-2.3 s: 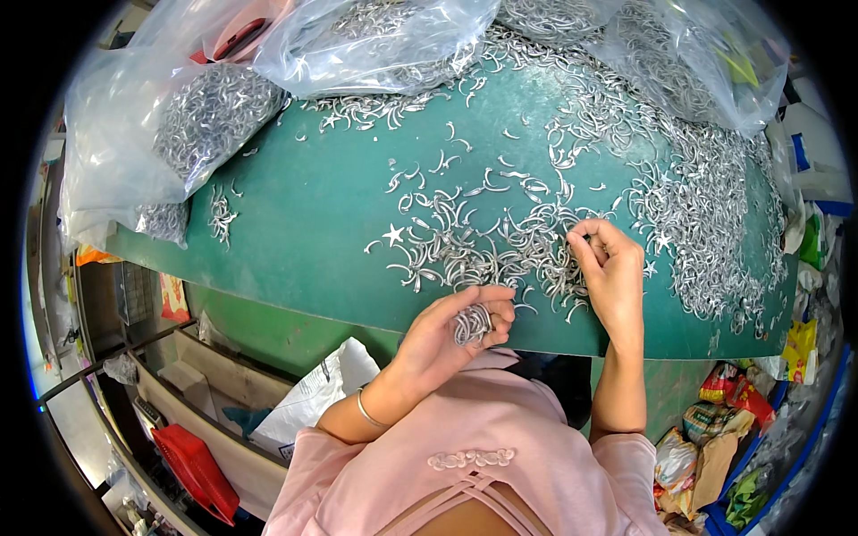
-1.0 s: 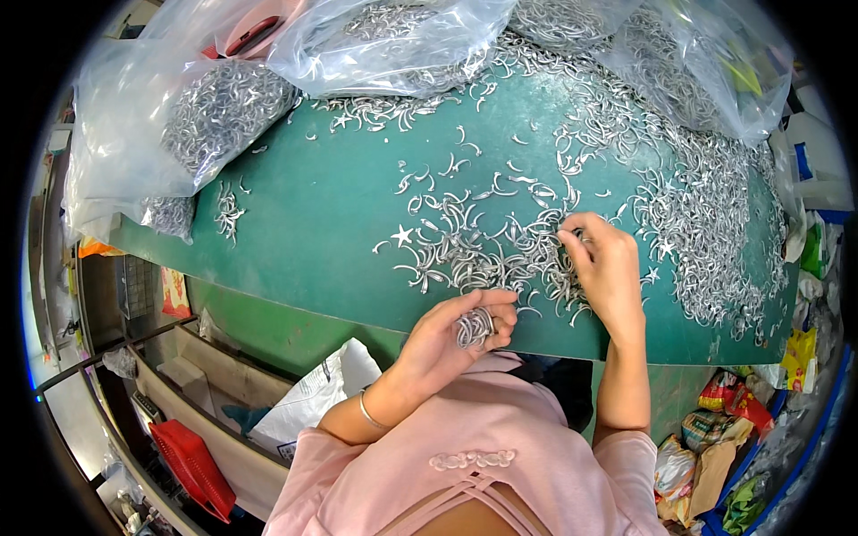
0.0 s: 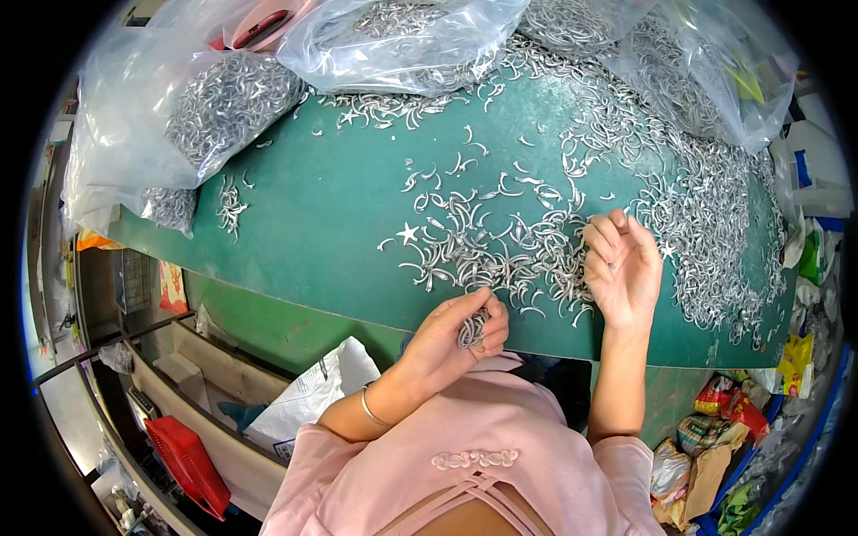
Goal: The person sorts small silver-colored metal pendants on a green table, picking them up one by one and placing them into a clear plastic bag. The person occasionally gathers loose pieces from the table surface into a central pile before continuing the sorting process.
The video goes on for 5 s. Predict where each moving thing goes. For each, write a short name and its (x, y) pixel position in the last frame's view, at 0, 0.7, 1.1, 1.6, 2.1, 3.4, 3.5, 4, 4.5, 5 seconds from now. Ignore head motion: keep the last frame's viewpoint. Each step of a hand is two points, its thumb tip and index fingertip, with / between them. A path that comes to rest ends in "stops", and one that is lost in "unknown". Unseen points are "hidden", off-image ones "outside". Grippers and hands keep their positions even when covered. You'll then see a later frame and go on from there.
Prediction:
bunch of curved silver pendants: (471, 331) (464, 329) (460, 328) (457, 328) (455, 328) (440, 328) (436, 328) (428, 327) stops
small bunch of curved silver pendants: hidden hidden hidden hidden hidden hidden hidden (511, 271) (549, 260) (491, 242)
left hand: (481, 287)/(492, 315) (473, 287)/(485, 313) (469, 286)/(480, 314) (464, 286)/(476, 313) (464, 287)/(474, 314) (446, 287)/(458, 314) (441, 288)/(454, 314) (428, 288)/(445, 312) stops
right hand: (626, 212)/(614, 223) (566, 229)/(568, 226) (614, 228)/(604, 245) (563, 252)/(571, 249) (565, 256)/(574, 253) (497, 270)/(507, 271) (515, 263)/(526, 266) (492, 265)/(500, 261) (582, 230)/(566, 237) (470, 237)/(474, 234)

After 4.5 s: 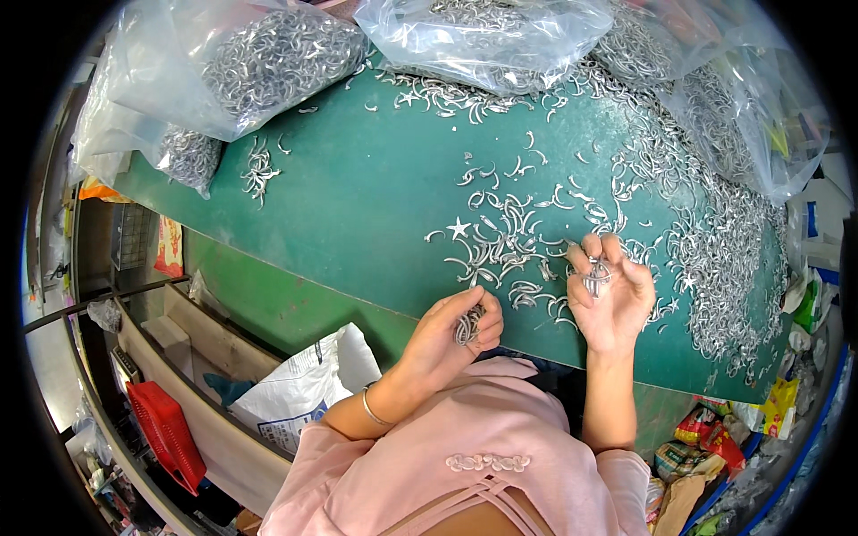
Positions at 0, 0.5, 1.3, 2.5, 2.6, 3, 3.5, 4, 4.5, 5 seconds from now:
bunch of curved silver pendants: (468, 326) (467, 324) (462, 322) (466, 315) (469, 317) (472, 317) (473, 317) (480, 317) (480, 318) (501, 312)
small bunch of curved silver pendants: (595, 276) (536, 250) (577, 255) (569, 274) (561, 289) (523, 312) (542, 297) (533, 295) (536, 293) (532, 304)
left hand: (476, 285)/(486, 313) (474, 284)/(486, 311) (470, 283)/(483, 310) (448, 268)/(505, 272) (450, 268)/(509, 271) (453, 271)/(507, 271) (454, 269)/(512, 272) (456, 269)/(512, 273) (459, 270)/(514, 277) (479, 269)/(517, 271)
right hand: (630, 253)/(614, 257) (515, 241)/(520, 239) (594, 231)/(582, 228) (533, 267)/(536, 259) (524, 275)/(525, 264) (490, 301)/(481, 289) (503, 294)/(498, 282) (572, 262)/(556, 267) (568, 264)/(555, 269) (549, 288)/(538, 286)

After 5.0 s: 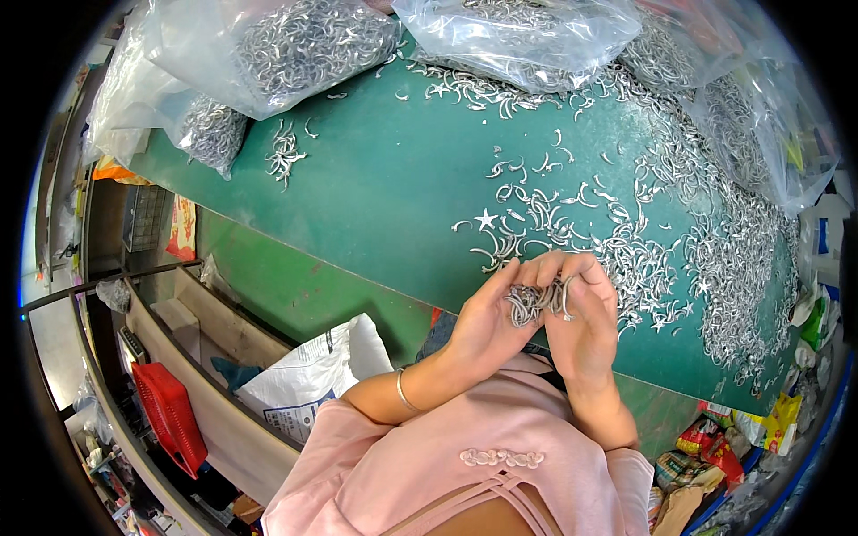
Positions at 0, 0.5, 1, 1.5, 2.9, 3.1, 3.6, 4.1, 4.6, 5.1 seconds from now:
bunch of curved silver pendants: (526, 304) (532, 303) (537, 295) (537, 302) (438, 347) (439, 351) (463, 330) (561, 368) (635, 349) (694, 310)
left hand: (505, 260)/(543, 265) (526, 255)/(568, 247) (531, 258)/(570, 245) (536, 269)/(572, 253) (439, 312)/(465, 331) (442, 316)/(468, 336) (457, 279)/(488, 321) (600, 331)/(593, 378) (669, 288)/(659, 353) (708, 262)/(718, 282)
right hand: (577, 281)/(565, 279) (581, 305)/(578, 296) (653, 281)/(640, 265) (564, 277)/(573, 272) (503, 308)/(506, 288) (479, 289)/(482, 276) (516, 316)/(512, 300) (618, 316)/(596, 311) (673, 341)/(656, 341) (731, 331)/(713, 334)

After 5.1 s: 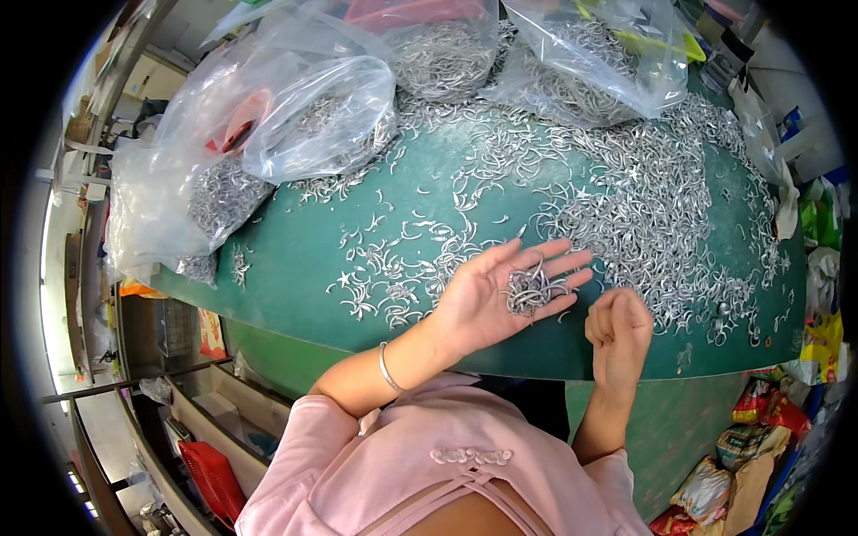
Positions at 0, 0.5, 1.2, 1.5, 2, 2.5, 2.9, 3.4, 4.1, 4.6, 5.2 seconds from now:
bunch of curved silver pendants: (532, 288) (541, 293) (542, 303) (543, 301) (531, 293) (536, 290) (535, 291) (535, 291) (538, 287) stops
left hand: (517, 234)/(569, 245) (523, 236)/(576, 246) (530, 253)/(578, 258) (529, 250)/(580, 253) (524, 251)/(564, 233) (517, 249)/(565, 234) (511, 244)/(565, 235) (508, 241)/(567, 233) (499, 236)/(564, 229) unknown
right hand: (619, 291)/(594, 303) (580, 291)/(580, 277) (591, 288)/(598, 282) (612, 279)/(613, 273) (626, 278)/(617, 278) (568, 290)/(574, 282) (569, 292)/(577, 278) (576, 288)/(579, 277) (549, 311)/(554, 297) (552, 306)/(560, 295) (557, 302)/(563, 293)

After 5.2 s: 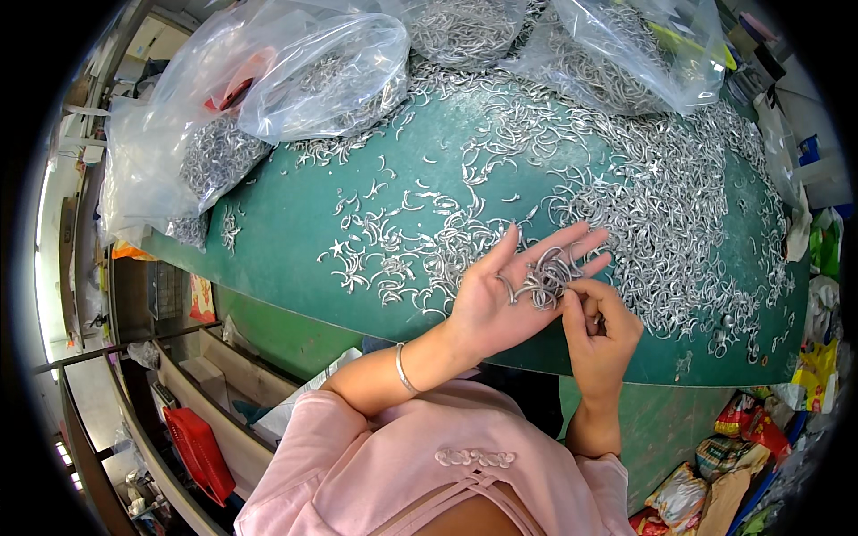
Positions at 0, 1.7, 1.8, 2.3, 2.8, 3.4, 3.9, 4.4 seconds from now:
right hand: (564, 294)/(572, 286) (543, 304)/(553, 286) (554, 301)/(562, 289) (557, 302)/(557, 294) (560, 288)/(572, 269) (586, 291)/(591, 279) (529, 326)/(543, 275) (515, 331)/(516, 292)

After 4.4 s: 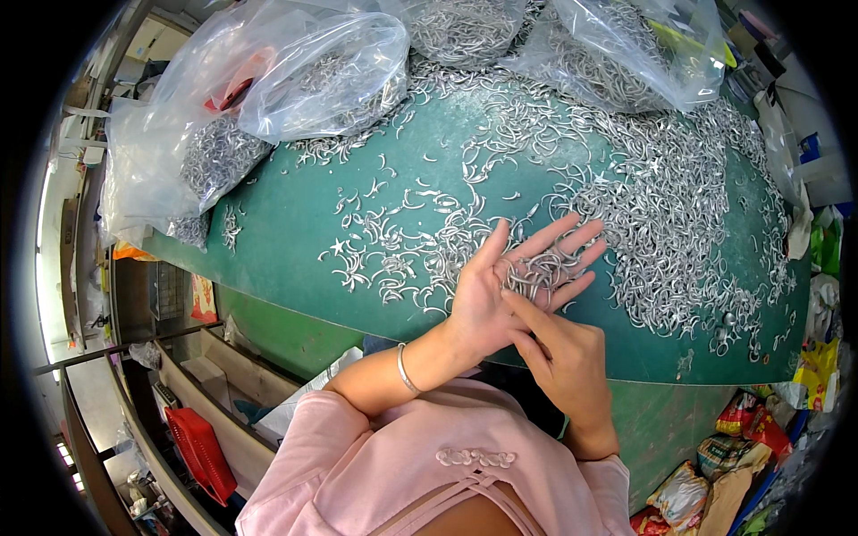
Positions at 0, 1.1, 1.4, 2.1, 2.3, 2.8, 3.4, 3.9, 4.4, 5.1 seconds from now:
bunch of curved silver pendants: (539, 272) (518, 282) (514, 284) hidden hidden hidden hidden hidden hidden hidden
pile of loose silver pendants: hidden hidden hidden hidden hidden (546, 238) (546, 238) (546, 238) (566, 217) (425, 227)
right hand: (516, 330)/(517, 291) (553, 306)/(554, 285) (573, 306)/(569, 292) (609, 297)/(588, 301) (613, 299)/(596, 299) (578, 315)/(563, 313) (691, 241)/(700, 242) (557, 247)/(587, 224) (566, 284)/(586, 256) (658, 262)/(668, 263)

